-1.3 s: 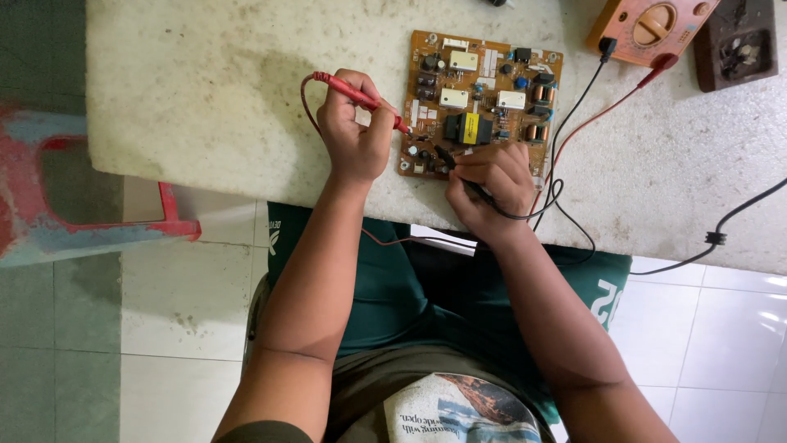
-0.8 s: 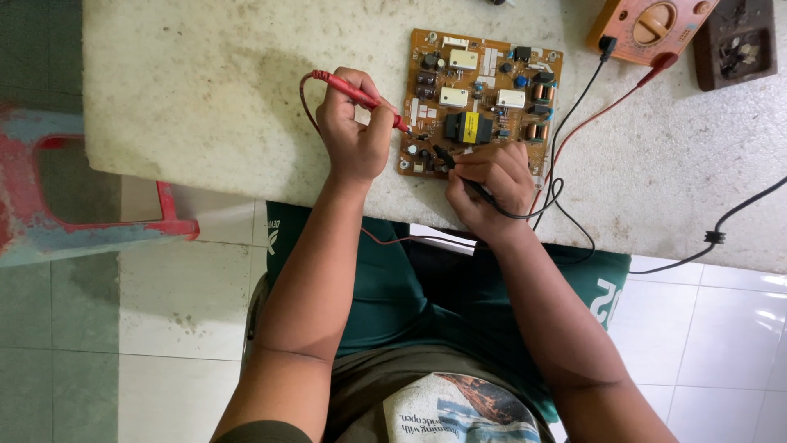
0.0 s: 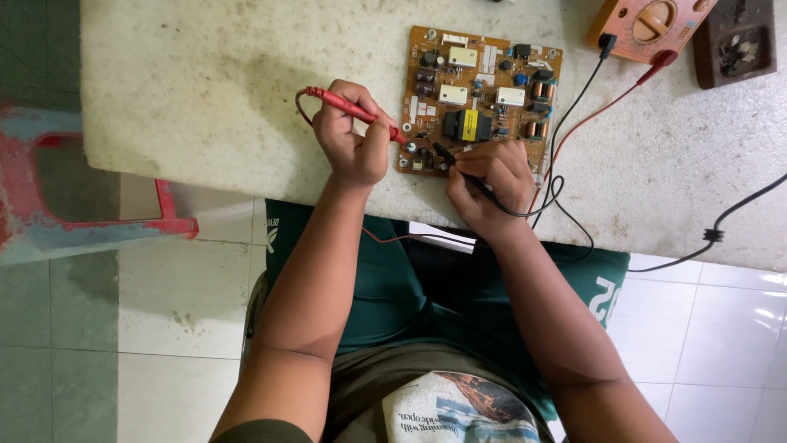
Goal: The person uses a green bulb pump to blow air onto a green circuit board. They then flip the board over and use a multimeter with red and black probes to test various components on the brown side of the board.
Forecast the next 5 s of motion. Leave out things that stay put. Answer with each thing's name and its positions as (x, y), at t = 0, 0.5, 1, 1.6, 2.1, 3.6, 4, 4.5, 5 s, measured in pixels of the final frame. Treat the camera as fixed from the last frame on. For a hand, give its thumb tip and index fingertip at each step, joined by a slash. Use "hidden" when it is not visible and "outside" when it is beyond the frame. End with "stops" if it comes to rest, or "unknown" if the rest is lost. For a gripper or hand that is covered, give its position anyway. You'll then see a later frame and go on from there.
black multimeter probe: (467, 176) (467, 176) (467, 174) (468, 174) (476, 179) (464, 177) (464, 177) (494, 188) (491, 196)
right hand: (454, 162)/(460, 173) (452, 164)/(459, 172) (452, 165)/(459, 172) (454, 163)/(460, 171) (465, 170)/(473, 179) (460, 172)/(468, 180) (460, 173)/(467, 181) (474, 178)/(485, 186) (470, 183)/(481, 197)

